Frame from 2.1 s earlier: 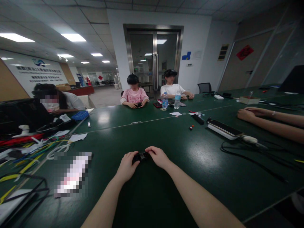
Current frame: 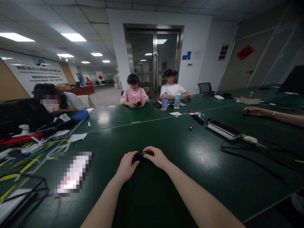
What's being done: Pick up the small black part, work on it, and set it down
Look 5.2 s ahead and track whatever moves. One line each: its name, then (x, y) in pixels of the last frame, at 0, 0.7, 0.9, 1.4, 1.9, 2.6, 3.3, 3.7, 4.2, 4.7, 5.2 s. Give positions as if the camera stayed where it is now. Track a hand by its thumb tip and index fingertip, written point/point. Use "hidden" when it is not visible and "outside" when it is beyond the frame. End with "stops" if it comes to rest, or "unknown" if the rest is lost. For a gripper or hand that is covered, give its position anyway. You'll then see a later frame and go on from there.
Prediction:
small black battery-like part: (143, 154) (147, 150) (148, 148) (149, 146) (150, 145) (150, 145) (143, 154) (143, 157) stops
right hand: (145, 156)/(144, 152) (147, 152)/(146, 148) (148, 151)/(147, 146) (150, 149)/(149, 143) (151, 147)/(150, 142) (151, 147)/(150, 142) (145, 156)/(143, 151) (143, 161)/(140, 156) (144, 162)/(141, 155) (152, 148)/(148, 146) (152, 149)/(148, 148)

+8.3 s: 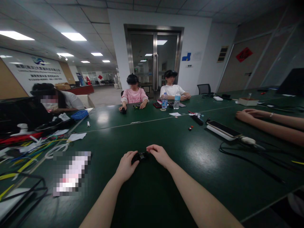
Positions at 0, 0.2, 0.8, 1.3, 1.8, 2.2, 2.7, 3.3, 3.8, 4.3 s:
right hand: (150, 150)/(147, 148) (150, 150)/(147, 148) (150, 150)/(147, 149) (150, 150)/(147, 149) (150, 150)/(147, 149) (151, 150)/(147, 149) (150, 150)/(147, 149) (149, 151)/(146, 149) (143, 161)/(141, 155) (143, 160)/(142, 156)

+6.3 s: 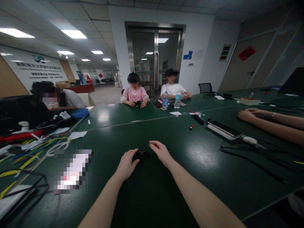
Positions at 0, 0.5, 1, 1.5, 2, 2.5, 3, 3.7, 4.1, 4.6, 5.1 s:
small black battery-like part: (150, 145) (149, 145) (146, 149) (142, 155) stops
right hand: (151, 146)/(150, 142) (151, 147)/(150, 142) (147, 151)/(145, 147) (143, 158)/(141, 154) (143, 161)/(141, 154) (149, 149)/(145, 148) (150, 149)/(146, 148) (150, 149)/(146, 148) (152, 148)/(147, 146) stops

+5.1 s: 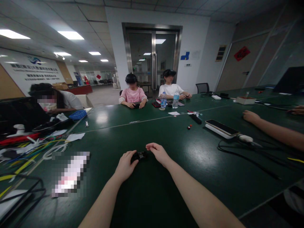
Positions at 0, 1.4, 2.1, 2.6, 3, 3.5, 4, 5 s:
small black battery-like part: (141, 155) (141, 156) (142, 154) (145, 150) (147, 147) stops
right hand: (150, 148)/(146, 146) (142, 160)/(140, 155) (142, 157)/(141, 154) (146, 151)/(145, 148) (148, 149)/(146, 145) stops

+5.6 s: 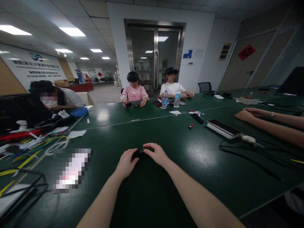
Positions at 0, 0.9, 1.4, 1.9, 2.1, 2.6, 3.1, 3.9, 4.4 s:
small black battery-like part: (144, 149) (143, 155) (142, 153) stops
right hand: (145, 151)/(144, 146) (143, 160)/(141, 153) (153, 143)/(150, 141) (153, 144)/(150, 142) (153, 144)/(150, 142) (153, 145)/(150, 142) (153, 144)/(150, 142) (153, 145)/(150, 142) (150, 147)/(147, 145)

